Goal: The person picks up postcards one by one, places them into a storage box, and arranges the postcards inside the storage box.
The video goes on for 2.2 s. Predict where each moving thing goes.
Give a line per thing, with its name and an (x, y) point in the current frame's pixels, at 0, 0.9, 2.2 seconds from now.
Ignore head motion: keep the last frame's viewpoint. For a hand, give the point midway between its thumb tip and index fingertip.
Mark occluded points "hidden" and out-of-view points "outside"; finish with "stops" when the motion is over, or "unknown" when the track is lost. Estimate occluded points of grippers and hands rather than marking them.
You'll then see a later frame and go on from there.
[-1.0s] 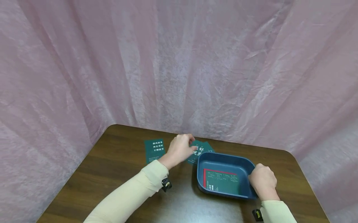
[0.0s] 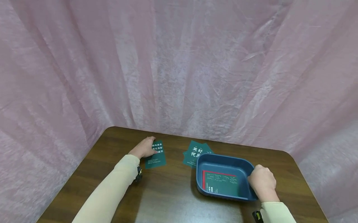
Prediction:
green postcard with three text lines: (156, 154) (155, 161) (152, 164)
left hand: (156, 144) (152, 149) (149, 153)

